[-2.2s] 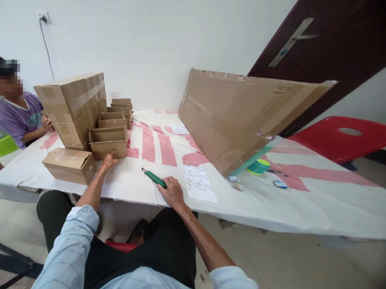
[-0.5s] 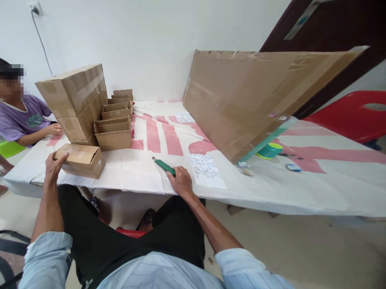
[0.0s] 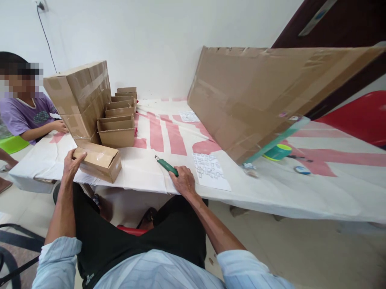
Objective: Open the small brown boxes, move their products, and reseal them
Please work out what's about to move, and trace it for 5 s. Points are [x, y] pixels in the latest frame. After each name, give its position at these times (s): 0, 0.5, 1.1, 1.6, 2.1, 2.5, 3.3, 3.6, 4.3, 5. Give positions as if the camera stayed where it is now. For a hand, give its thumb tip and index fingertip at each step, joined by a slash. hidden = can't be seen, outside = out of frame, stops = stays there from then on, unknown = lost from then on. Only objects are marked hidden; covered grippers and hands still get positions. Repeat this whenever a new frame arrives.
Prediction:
small brown box with purple product: [97, 162] [121, 168] [126, 170] [144, 169] [140, 169] [143, 169] [144, 170] [144, 170] [133, 165] [128, 163]
green utility knife: [167, 166] [167, 167] [169, 176] stops
left hand: [86, 153]/[79, 150] [104, 172]/[99, 158] [112, 180]/[110, 162] [126, 188]/[117, 160] [130, 188]/[121, 159] [139, 188]/[130, 158] [140, 188]/[131, 158] [140, 188]/[132, 157] [121, 179]/[112, 155] [118, 175]/[110, 152]
right hand: [171, 172]/[172, 169] [172, 172]/[171, 168] [148, 167]/[148, 160] [169, 166]/[162, 165] [158, 154]/[156, 150] [134, 162]/[135, 164] [134, 161]/[138, 164] [134, 156]/[138, 162] [227, 157]/[224, 161] [210, 171]/[205, 174]

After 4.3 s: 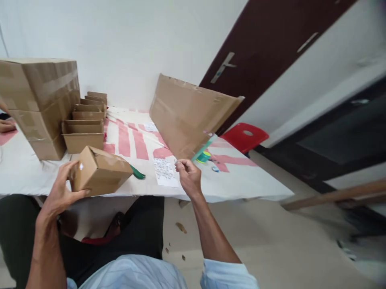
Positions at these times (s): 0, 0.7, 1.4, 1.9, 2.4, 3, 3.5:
small brown box with purple product: [101, 172] [100, 170] [100, 171] [100, 171] [100, 172] [105, 176] [101, 180]
left hand: [88, 187]/[79, 162] [85, 184]/[76, 159] [86, 184]/[76, 160] [86, 186]/[74, 161] [85, 186]/[74, 161] [95, 196]/[89, 167] [99, 198]/[96, 171]
right hand: [176, 163]/[175, 166] [166, 175]/[162, 177] [163, 175]/[162, 178] [163, 182]/[161, 183] [165, 185]/[160, 182] [135, 168]/[130, 164] [111, 168]/[104, 168]

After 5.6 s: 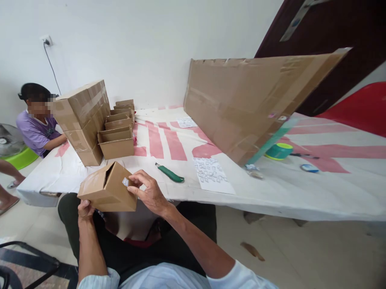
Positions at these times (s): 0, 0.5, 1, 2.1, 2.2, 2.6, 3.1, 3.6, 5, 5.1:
small brown box with purple product: [109, 189] [109, 190] [109, 191] [136, 192] [137, 191] [137, 193] [138, 195] [138, 195] [129, 182] [129, 182]
green utility knife: [169, 173] [169, 173] [169, 173] [167, 175] [167, 173] [152, 162] [131, 176] [130, 174] [163, 180] [163, 181]
left hand: [89, 199]/[87, 185] [86, 198]/[85, 183] [88, 198]/[87, 186] [122, 204]/[110, 173] [122, 205]/[111, 174] [123, 208]/[114, 181] [125, 209]/[116, 181] [126, 210]/[117, 181] [120, 196]/[106, 170] [118, 196]/[106, 170]
right hand: [128, 187]/[127, 182] [128, 185]/[129, 186] [127, 185]/[121, 182] [170, 179]/[168, 178] [170, 178]/[168, 176] [155, 164]/[155, 166] [133, 176]/[136, 180] [131, 175]/[132, 178] [160, 168]/[158, 167] [153, 165]/[151, 163]

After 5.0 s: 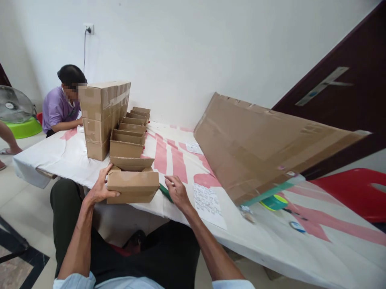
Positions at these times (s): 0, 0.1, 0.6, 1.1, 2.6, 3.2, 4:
small brown box with purple product: [133, 182] [133, 183] [131, 182] [132, 182] [136, 184] [142, 186] [139, 181]
left hand: [120, 194]/[113, 164] [119, 193]/[113, 164] [107, 176]/[112, 165] [117, 193]/[113, 165] [120, 195]/[115, 165] [127, 197]/[118, 163] [123, 183]/[117, 163]
right hand: [165, 179]/[162, 178] [161, 174]/[158, 171] [154, 182]/[153, 182] [148, 199]/[150, 201] [157, 175]/[154, 179] [132, 182]/[121, 177] [148, 181]/[143, 173]

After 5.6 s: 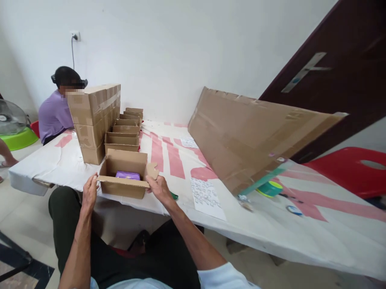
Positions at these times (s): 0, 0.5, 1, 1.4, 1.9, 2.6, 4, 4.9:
small brown box with purple product: [125, 176] [115, 166] [117, 164] [116, 165] [117, 166] [119, 153] [122, 151] [122, 151]
small brown cardboard box: [122, 142] [122, 142] [122, 142] [122, 142] [124, 137] [126, 132] stops
left hand: [96, 177]/[98, 174] [104, 179]/[91, 176] [110, 180]/[107, 185] [112, 181]/[111, 185] [118, 182]/[114, 188] [121, 166]/[118, 171] [107, 175]/[107, 173] [66, 190]/[68, 191]
right hand: [146, 176]/[147, 184] [134, 169]/[132, 171] [141, 176]/[135, 169] [142, 156]/[139, 150] [139, 148]/[135, 146] [141, 144]/[137, 144] outside [162, 192]/[164, 192]

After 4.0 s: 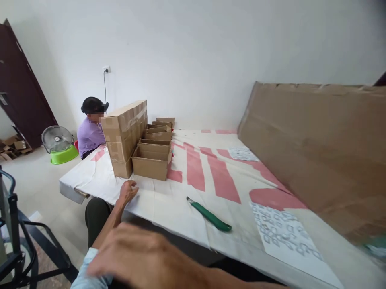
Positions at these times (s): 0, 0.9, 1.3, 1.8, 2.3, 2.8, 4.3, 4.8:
left hand: [137, 187]/[138, 185] [101, 198]/[102, 199] stops
right hand: outside [206, 216]/[209, 216] [207, 216]/[209, 216] [206, 216]/[210, 215] [206, 215]/[210, 215] [207, 215]/[210, 216] [203, 212]/[206, 212] [203, 213]/[206, 212]

